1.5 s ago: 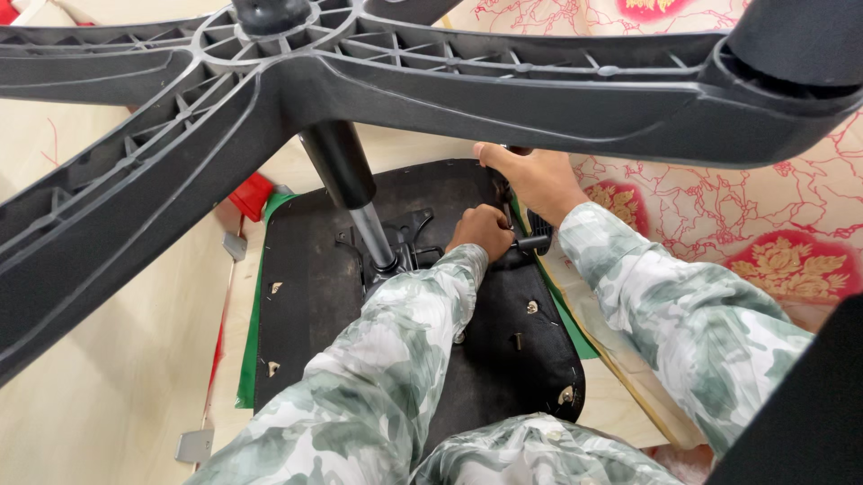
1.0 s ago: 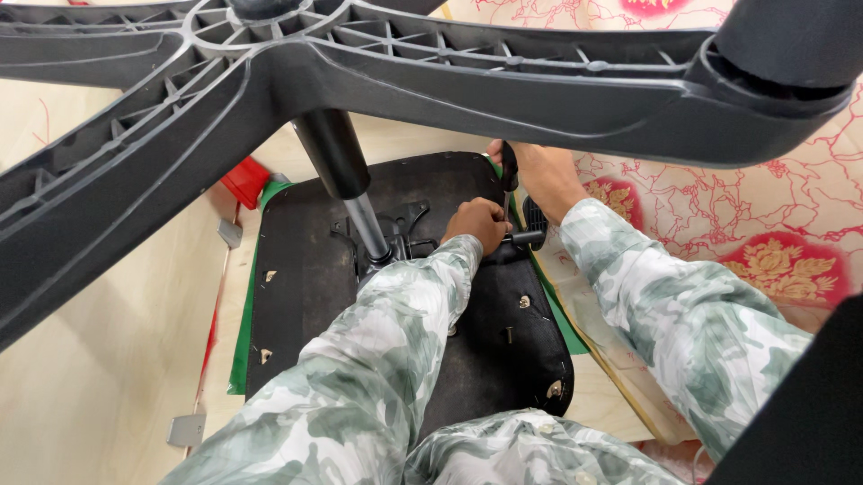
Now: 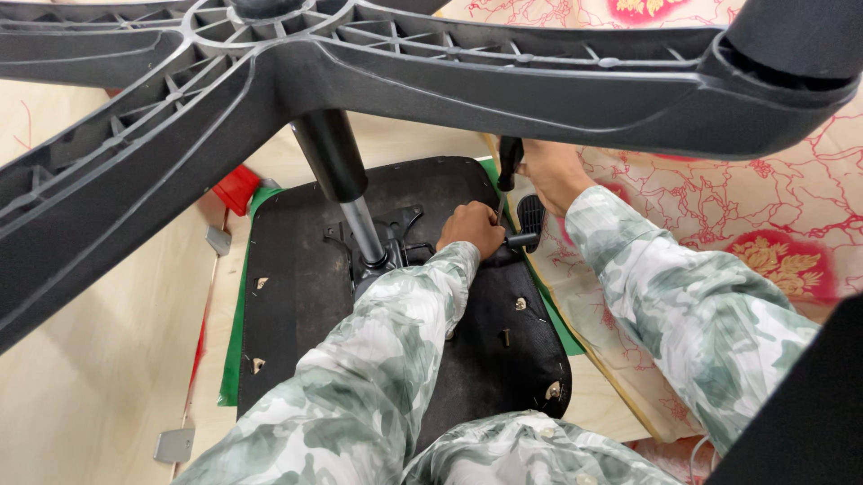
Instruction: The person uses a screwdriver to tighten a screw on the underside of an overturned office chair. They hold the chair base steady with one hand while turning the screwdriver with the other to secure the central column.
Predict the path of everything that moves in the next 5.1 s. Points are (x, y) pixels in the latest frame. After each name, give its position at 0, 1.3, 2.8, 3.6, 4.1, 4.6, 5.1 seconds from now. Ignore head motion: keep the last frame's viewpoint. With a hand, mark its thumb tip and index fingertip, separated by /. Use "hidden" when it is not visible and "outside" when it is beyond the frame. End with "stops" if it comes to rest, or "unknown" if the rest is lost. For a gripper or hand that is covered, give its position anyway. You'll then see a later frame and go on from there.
right hand: (516, 117)/(507, 132) (482, 141)/(481, 148) (500, 120)/(483, 144) (531, 127)/(514, 143) (505, 121)/(495, 133) (519, 122)/(499, 147) (490, 127)/(486, 150)

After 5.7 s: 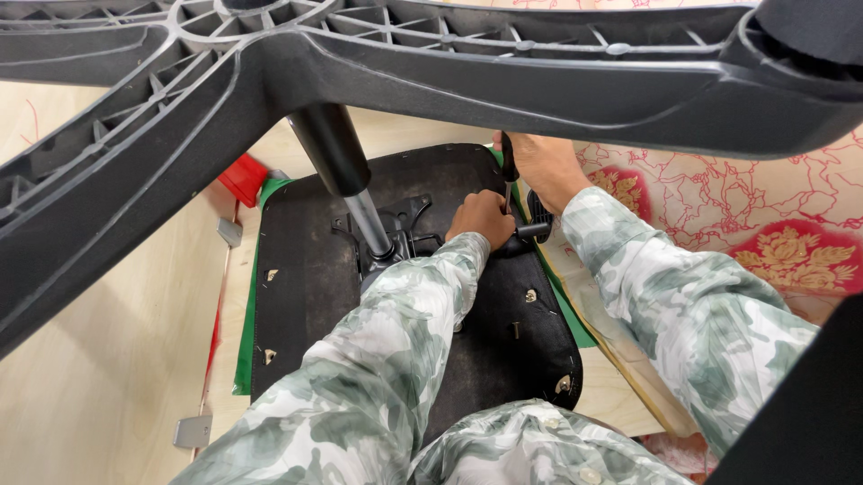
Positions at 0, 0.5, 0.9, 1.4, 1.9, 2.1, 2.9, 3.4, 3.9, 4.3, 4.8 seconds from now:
right hand: (502, 113)/(499, 145) (521, 109)/(511, 145) (514, 104)/(505, 126) (510, 105)/(499, 118) (529, 108)/(518, 124) (509, 117)/(506, 125) (513, 130)/(505, 124) (514, 115)/(502, 147) (511, 122)/(494, 140) (519, 117)/(497, 139) unknown

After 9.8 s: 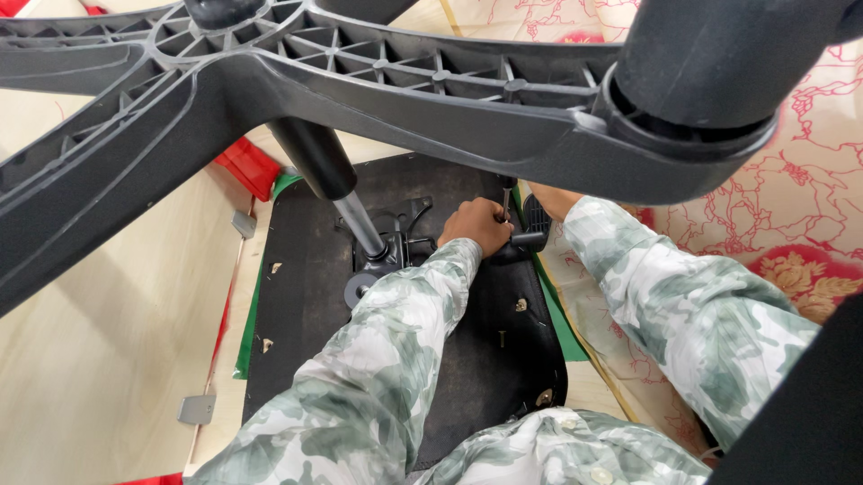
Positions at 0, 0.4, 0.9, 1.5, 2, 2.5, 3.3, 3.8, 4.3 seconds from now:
right hand: (518, 154)/(519, 154) (518, 151)/(519, 152) (517, 153)/(519, 149) (528, 152)/(530, 149) (523, 149)/(522, 146) (522, 150)/(523, 149) (526, 147)/(527, 146) (532, 144)/(533, 143) (536, 143)/(534, 144)

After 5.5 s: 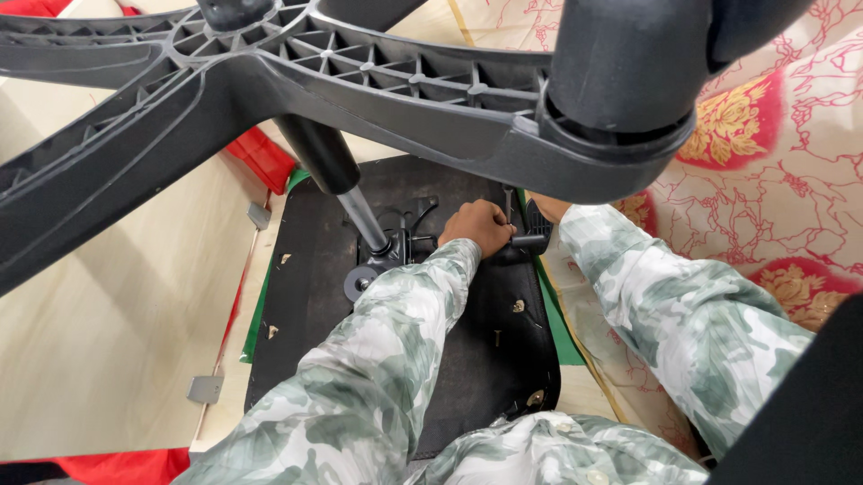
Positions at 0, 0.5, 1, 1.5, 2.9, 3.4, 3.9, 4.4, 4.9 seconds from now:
black-handled screwdriver: (508, 197) (507, 202) (512, 189) (512, 183) (555, 164) (507, 171) (506, 176) (498, 175) (493, 178)
black five-legged chair base: (243, 27) (243, 27) (243, 27) (243, 27) (219, 47) (227, 41) stops
left hand: (513, 231)/(504, 226) (516, 228)/(508, 221) (504, 226)/(503, 219) (504, 229)/(504, 225) (474, 104)/(482, 184) (487, 215)/(487, 208) (506, 237)/(499, 228) stops
right hand: (533, 145)/(532, 146) (528, 149)/(526, 152) (528, 165)/(527, 165) (481, 185)/(489, 180) (566, 91)/(560, 139) (517, 116)/(512, 123) (516, 121)/(504, 147) (504, 122)/(494, 146) (492, 127)/(481, 145)

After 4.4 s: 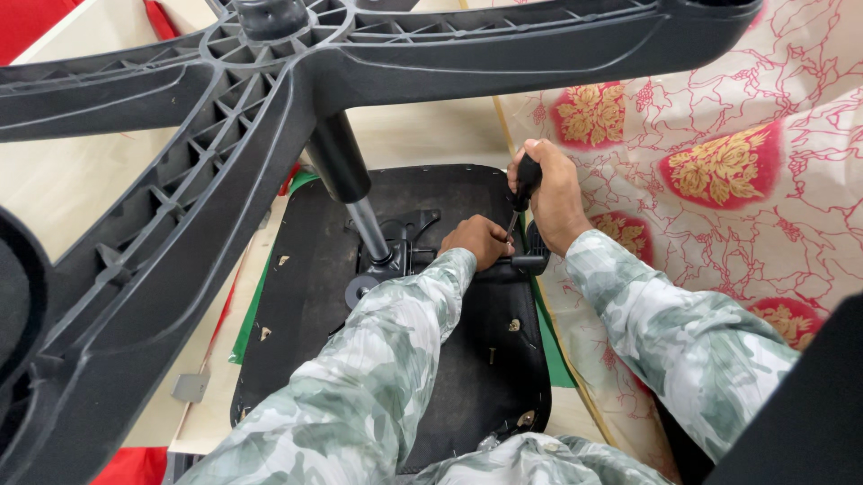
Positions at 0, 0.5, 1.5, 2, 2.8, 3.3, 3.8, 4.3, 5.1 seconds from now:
black-handled screwdriver: (523, 191) (519, 193) (507, 200) stops
right hand: (535, 142)/(522, 164) (523, 146)/(510, 162) (510, 153)/(500, 174) (498, 163)/(494, 175) (511, 155)/(509, 170) (513, 139)/(505, 171) (500, 155)/(501, 168) (516, 141)/(506, 155) (509, 148)/(491, 156)

